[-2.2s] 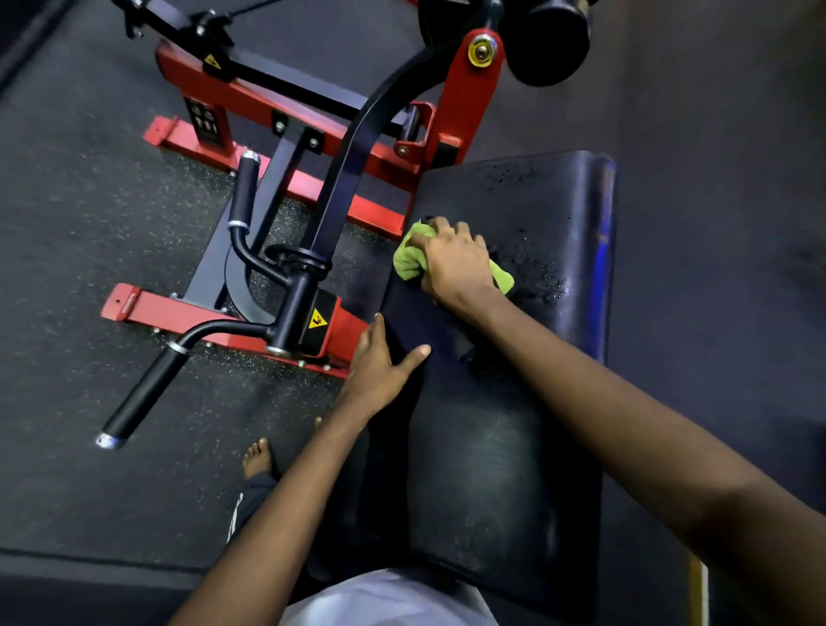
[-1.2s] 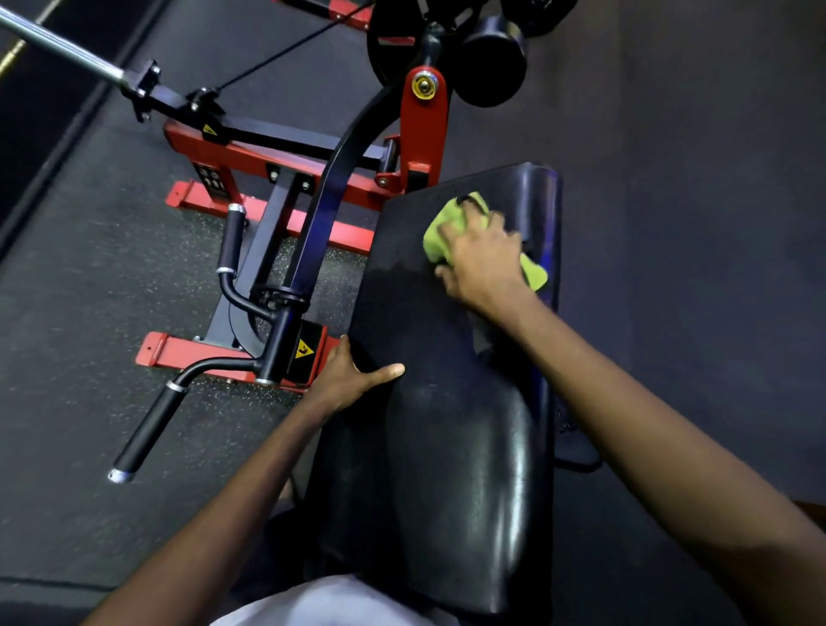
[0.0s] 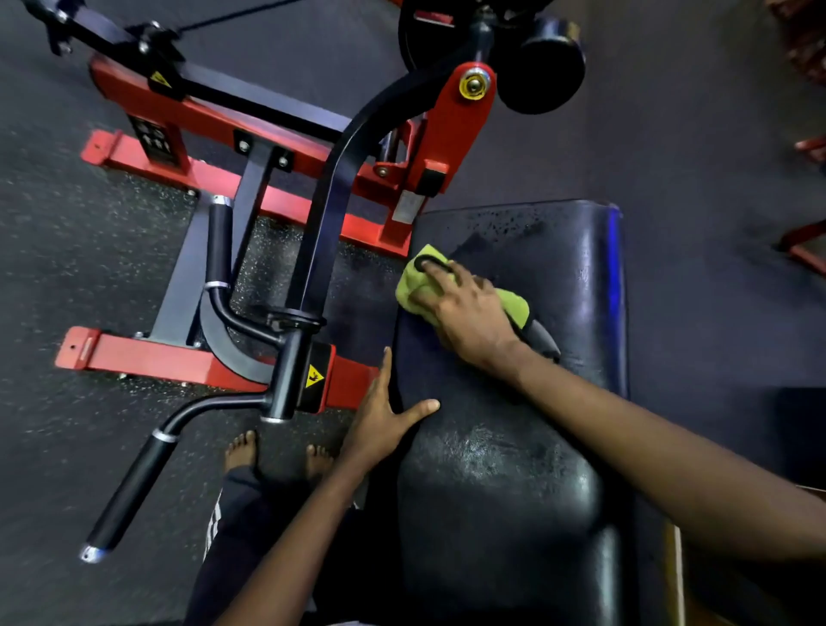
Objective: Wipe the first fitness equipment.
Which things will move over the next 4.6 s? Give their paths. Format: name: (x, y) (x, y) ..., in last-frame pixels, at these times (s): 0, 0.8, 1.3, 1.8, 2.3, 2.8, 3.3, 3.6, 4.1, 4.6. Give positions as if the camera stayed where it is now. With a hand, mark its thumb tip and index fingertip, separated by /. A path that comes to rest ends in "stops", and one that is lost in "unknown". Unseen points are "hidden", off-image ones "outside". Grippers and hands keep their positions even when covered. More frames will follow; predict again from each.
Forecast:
green and gray cleaning cloth: (458, 297) (423, 284) (451, 250) (477, 233) (518, 224) (569, 218) (617, 236) (612, 228) (614, 223) (584, 239)
left hand: (440, 401)/(388, 348) (433, 377)/(392, 331) (440, 343)/(397, 296) (462, 322)/(407, 277) (483, 305)/(414, 262) (534, 292)/(465, 267) (574, 293)/(492, 273) (579, 292)/(523, 255) (635, 270)/(573, 220) (631, 255)/(568, 213)
right hand: (439, 306)/(418, 282) (402, 293)/(393, 280) (441, 269)/(424, 247) (468, 245)/(458, 216) (506, 238)/(496, 203) (552, 222)/(547, 195) (616, 213)/(613, 187) (622, 199)/(619, 175) (620, 187)/(612, 179) (588, 210)/(576, 201)

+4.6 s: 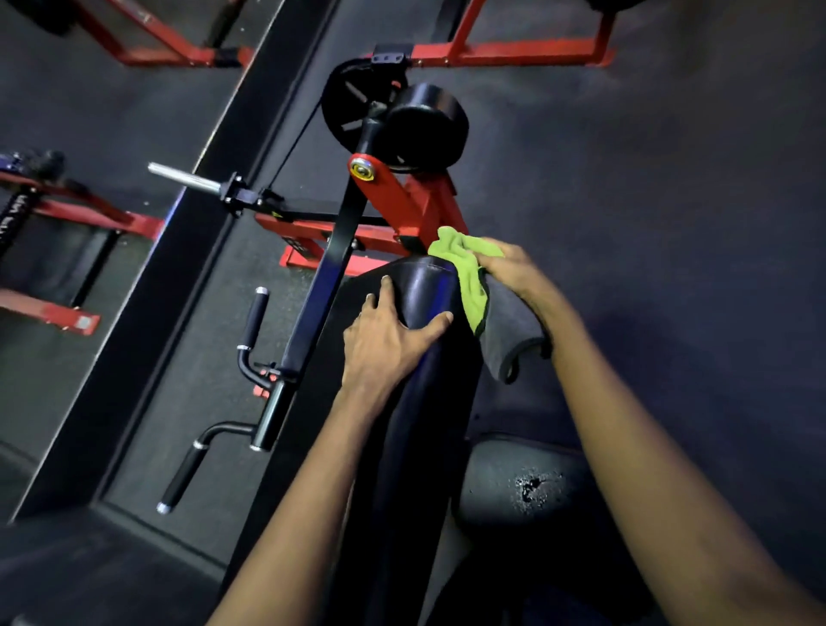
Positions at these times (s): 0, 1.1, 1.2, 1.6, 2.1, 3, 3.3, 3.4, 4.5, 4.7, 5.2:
green and gray cleaning cloth: (483, 290) (490, 316) (491, 319) (494, 347) (484, 377) (428, 408) (433, 349) (449, 382) (459, 437) (459, 426) (427, 475)
left hand: (449, 313)/(381, 277) (460, 304)/(393, 269) (461, 305)/(396, 268) (433, 339)/(381, 313) (417, 392)/(369, 355) (387, 417)/(358, 372) (386, 415)/(358, 372) (388, 416)/(358, 373) (388, 445)/(354, 408) (348, 530)/(325, 482) (340, 547)/(316, 494)
right hand: (467, 259)/(466, 250) (494, 286)/(498, 281) (490, 292)/(501, 279) (502, 326)/(507, 317) (497, 363)/(493, 346) (410, 403)/(438, 360) (424, 343)/(450, 313) (448, 377)/(461, 355) (474, 416)/(469, 410) (469, 392)/(479, 375) (417, 474)/(445, 424)

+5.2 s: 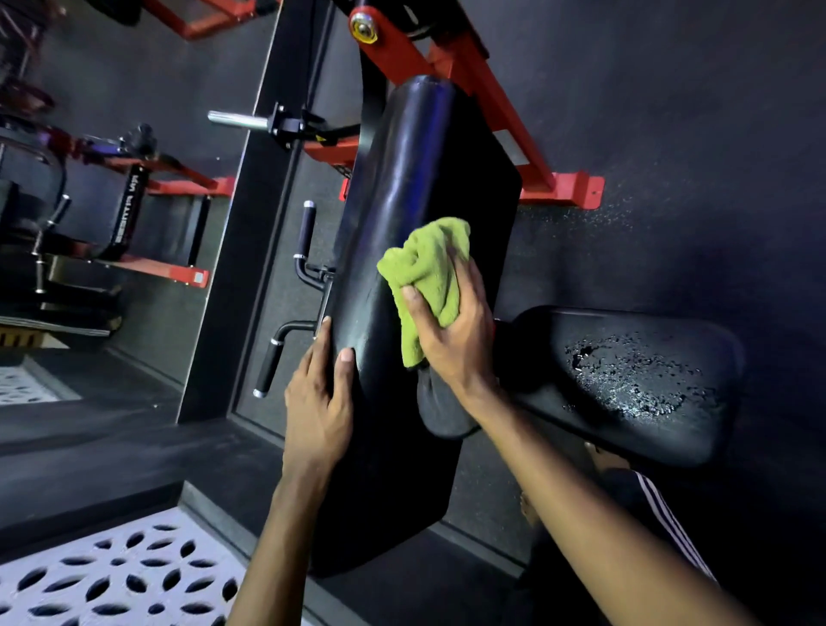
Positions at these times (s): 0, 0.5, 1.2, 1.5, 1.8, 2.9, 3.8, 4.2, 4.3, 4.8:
green and gray cleaning cloth: (426, 294) (410, 298) (473, 341) (481, 330) (451, 375) (339, 464) (391, 488) (314, 546) (327, 578) (375, 553)
left hand: (344, 351)/(326, 317) (342, 353)/(324, 319) (361, 361)/(324, 326) (357, 365)/(324, 330) (312, 443)/(304, 411) (290, 508)/(287, 472) (279, 516)/(286, 480) (269, 533)/(282, 499) (270, 532)/(282, 497) (263, 531)/(278, 497)
right hand: (411, 287)/(444, 248) (388, 289)/(425, 249) (479, 328)/(484, 321) (491, 309)/(489, 310) (447, 343)/(459, 327) (342, 492)/(344, 424) (382, 496)/(396, 439) (338, 581)/(296, 525) (358, 610)/(307, 561) (399, 565)/(351, 564)

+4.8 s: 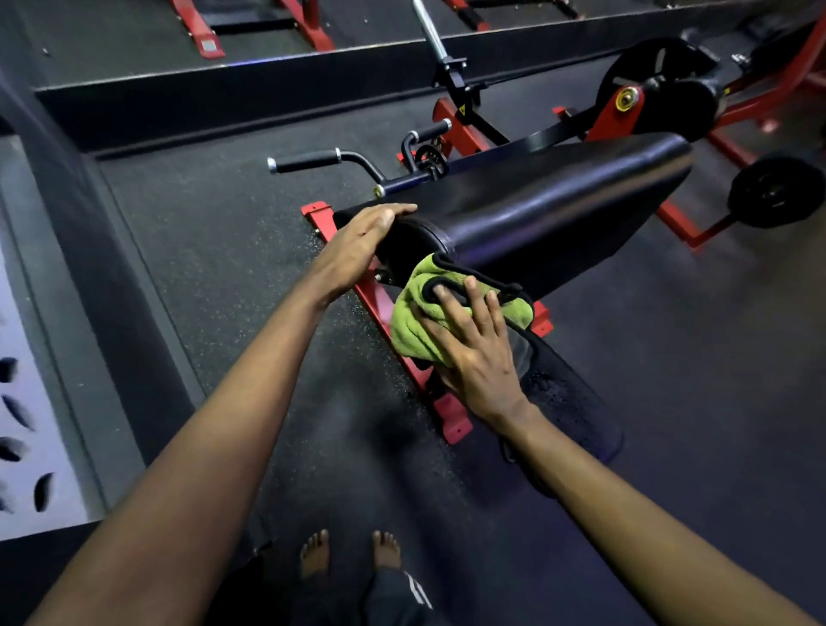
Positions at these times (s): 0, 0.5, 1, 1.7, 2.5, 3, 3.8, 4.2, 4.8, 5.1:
green and gray cleaning cloth: (445, 316) (442, 332) (436, 317) (436, 278) (381, 245) (356, 244) (361, 242) (416, 241) (422, 348) (430, 375)
left hand: (389, 212)/(412, 209) (371, 212)/(395, 210) (364, 208)/(392, 209) (388, 320)/(406, 316) (431, 349)/(415, 338) (435, 332)/(410, 308) (432, 339)/(419, 329) (360, 320)/(396, 317) (381, 302)/(418, 324) (445, 361)/(427, 319)
right hand: (436, 345)/(426, 304) (432, 351)/(410, 311) (416, 334)/(405, 292) (413, 312)/(401, 264) (349, 245)/(351, 227) (326, 249)/(332, 229) (332, 252)/(335, 234) (396, 276)/(379, 234) (420, 368)/(402, 343) (434, 405)/(425, 362)

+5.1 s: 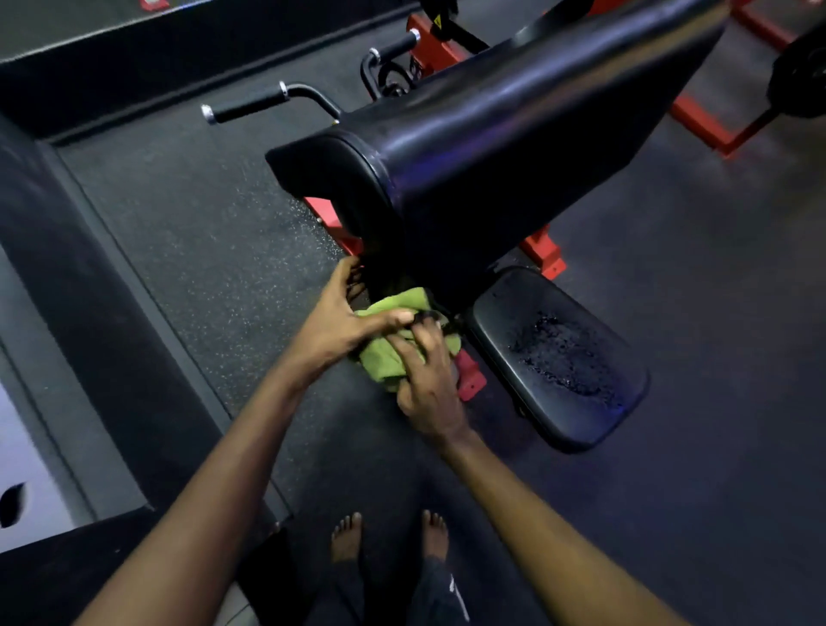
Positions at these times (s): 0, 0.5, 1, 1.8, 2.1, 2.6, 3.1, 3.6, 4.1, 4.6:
green and gray cleaning cloth: (403, 336) (394, 359) (425, 346) (469, 307) (460, 303) (486, 299) (501, 296) (515, 286) (535, 265) (560, 248)
left hand: (411, 317)/(386, 269) (412, 308)/(391, 280) (428, 303)/(392, 270) (426, 300)/(383, 268) (434, 303)/(382, 274) (439, 305)/(385, 285) (467, 276)/(455, 284) (480, 264)/(447, 278) (493, 260)/(463, 269) (518, 239)/(510, 247)
right hand: (413, 371)/(394, 322) (426, 333)/(421, 316) (450, 318)/(434, 316) (505, 279)/(499, 277) (504, 257)/(478, 255) (509, 258)/(493, 257) (521, 250)/(513, 248) (539, 235)/(519, 240) (563, 220)/(549, 221) (580, 204)/(567, 208)

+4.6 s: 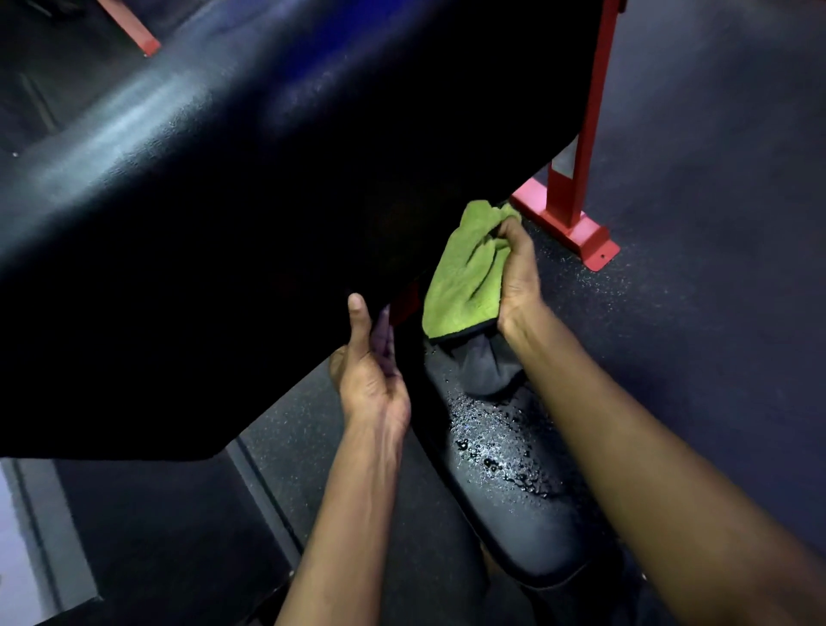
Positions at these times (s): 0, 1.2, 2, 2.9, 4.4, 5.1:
green and gray cleaning cloth: (470, 290) (564, 246) (510, 374) (500, 449) (458, 478) (540, 564)
left hand: (370, 305)/(373, 313) (393, 311)/(374, 317) (470, 462)/(425, 459) (481, 499)/(438, 482) (452, 584)/(476, 532) (447, 564)/(476, 528)
right hand: (492, 221)/(467, 233) (569, 181)/(561, 187) (476, 394)/(459, 346) (468, 459)/(452, 404) (433, 514)/(414, 454) (536, 609)/(497, 550)

